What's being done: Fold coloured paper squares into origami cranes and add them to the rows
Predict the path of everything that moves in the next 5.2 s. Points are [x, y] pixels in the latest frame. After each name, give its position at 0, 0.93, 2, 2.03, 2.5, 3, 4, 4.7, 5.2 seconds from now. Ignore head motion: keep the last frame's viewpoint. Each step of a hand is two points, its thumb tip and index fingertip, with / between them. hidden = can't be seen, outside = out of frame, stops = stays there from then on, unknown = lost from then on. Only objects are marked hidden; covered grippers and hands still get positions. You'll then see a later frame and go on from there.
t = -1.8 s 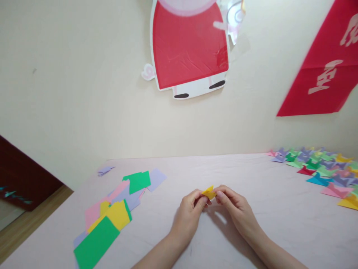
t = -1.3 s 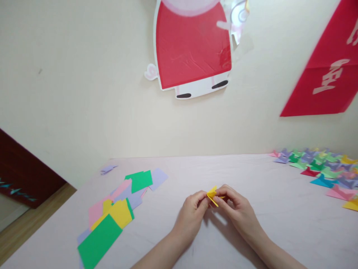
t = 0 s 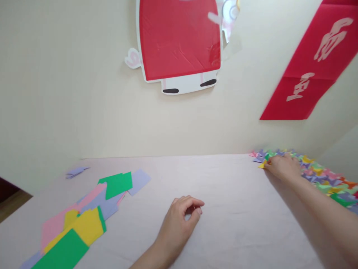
green paper square: [119, 185] [119, 185] [119, 185] [119, 185] [119, 185] [119, 185] [119, 184] [194, 235] [196, 238]
left hand: [199, 210]/[204, 209] [199, 213]/[206, 214] [89, 206]/[95, 193] [85, 207]/[91, 195] [93, 192]/[88, 189] [102, 187]/[99, 184] [119, 177]/[118, 172] [173, 237]/[189, 232] [179, 243]/[189, 238]
right hand: [268, 165]/[271, 170] [282, 151]/[283, 149] [202, 211]/[199, 206] [202, 211]/[199, 206] [201, 212]/[199, 208] [202, 213]/[199, 209] [199, 212]/[198, 209] [215, 236]/[202, 242] [214, 254]/[201, 254]

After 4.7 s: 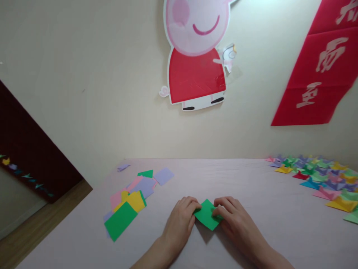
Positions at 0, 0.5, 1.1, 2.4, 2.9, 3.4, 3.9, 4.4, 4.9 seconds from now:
green paper square: [208, 214] [210, 217] [216, 215] [223, 228] [223, 227] [220, 215] [220, 218] [220, 217] [213, 209]
left hand: [192, 214]/[204, 212] [197, 220]/[204, 218] [213, 216]/[212, 226] [202, 216]/[208, 206] [205, 215]/[210, 212] [209, 235]/[212, 216] [217, 239]/[215, 216] [214, 225]/[214, 224] [210, 239]/[213, 215]
right hand: [225, 218]/[214, 219] [223, 227]/[214, 228] [228, 205]/[227, 203] [230, 214]/[233, 219] [228, 213]/[230, 217] [225, 206]/[224, 202] [237, 227]/[225, 215] [231, 225]/[222, 220] [219, 204]/[215, 202]

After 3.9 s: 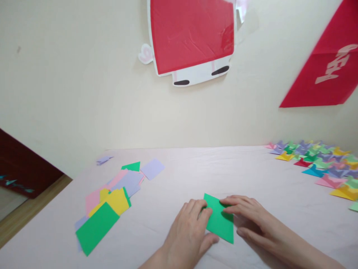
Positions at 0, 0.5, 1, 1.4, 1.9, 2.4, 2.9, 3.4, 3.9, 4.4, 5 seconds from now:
green paper square: [219, 217] [219, 216] [211, 205] [210, 205] [210, 205] [210, 204] [211, 205] [212, 207] [207, 209] [212, 207] [209, 213]
left hand: [215, 241]/[214, 215] [213, 226]/[212, 225] [207, 240]/[210, 213] [214, 239]/[211, 212] [214, 237]/[212, 213] [217, 236]/[214, 214] [216, 236]/[213, 217] [207, 239]/[201, 227] [204, 238]/[201, 226] [205, 239]/[199, 228] [197, 244]/[198, 206]
right hand: [240, 228]/[225, 214] [232, 226]/[222, 220] [217, 200]/[213, 197] [216, 200]/[212, 202] [214, 198]/[212, 203] [214, 201]/[212, 203] [223, 204]/[218, 194] [234, 201]/[224, 191] [209, 219]/[200, 197] [235, 207]/[221, 185] [226, 216]/[214, 212]

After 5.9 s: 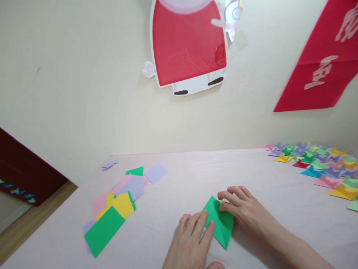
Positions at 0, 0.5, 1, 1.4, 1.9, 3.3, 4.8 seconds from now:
green paper square: [219, 220] [212, 209] [212, 208] [212, 208] [212, 208] [214, 210] [213, 212]
left hand: [223, 268]/[212, 224] [217, 260]/[210, 216] [222, 255]/[211, 216] [223, 255]/[211, 215] [222, 254]/[211, 215] [209, 252]/[197, 225] [206, 242]/[216, 224]
right hand: [226, 207]/[222, 212] [221, 208]/[222, 214] [218, 202]/[215, 207] [218, 202]/[214, 206] [217, 201]/[214, 205] [232, 203]/[221, 197] [215, 207]/[216, 208]

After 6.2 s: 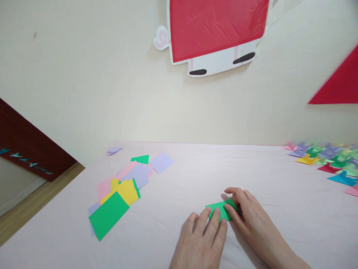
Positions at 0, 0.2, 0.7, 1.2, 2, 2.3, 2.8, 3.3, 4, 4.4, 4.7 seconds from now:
green paper square: [222, 210] [221, 211] [221, 211] [221, 211] [221, 210] [222, 211] [225, 199] [228, 205] [218, 212] [221, 207] [215, 206]
left hand: [219, 240]/[224, 222] [220, 239]/[224, 222] [228, 250]/[222, 222] outside/[222, 223] outside/[214, 227] [226, 264]/[212, 223] [217, 203]/[224, 191] [222, 200]/[228, 196] [212, 227]/[215, 230] [218, 238]/[218, 209] [209, 235]/[221, 220]
right hand: [228, 203]/[224, 195] [230, 203]/[226, 194] [231, 204]/[226, 195] [231, 203]/[227, 202] [236, 213]/[227, 192] [245, 209]/[231, 196] [247, 208]/[233, 200] [247, 214]/[233, 194] [244, 226]/[232, 232] [223, 205]/[225, 215] [219, 201]/[215, 200]

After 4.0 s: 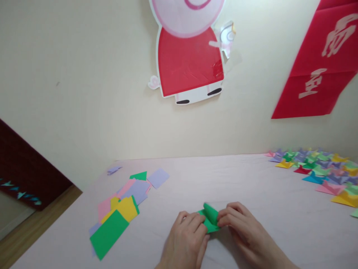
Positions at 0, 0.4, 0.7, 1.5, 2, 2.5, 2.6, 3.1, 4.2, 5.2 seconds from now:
green paper square: [209, 218] [212, 214] [208, 215] [208, 217] [208, 217] [208, 217] [208, 216] [208, 218] [209, 198] [205, 200]
left hand: [205, 234]/[208, 236] [211, 244]/[210, 216] [205, 244]/[215, 228] [207, 245]/[211, 226] [207, 242]/[211, 226] [214, 244]/[207, 228] [222, 255]/[207, 229] outside/[197, 233] [206, 192]/[200, 199] [209, 202]/[205, 189]
right hand: [231, 228]/[221, 235] [213, 212]/[216, 221] [211, 209]/[207, 208] [209, 209]/[207, 213] [209, 211]/[207, 214] [215, 222]/[207, 214] [219, 222]/[207, 214] [227, 220]/[209, 208] [223, 201]/[223, 202] [213, 197]/[209, 199]

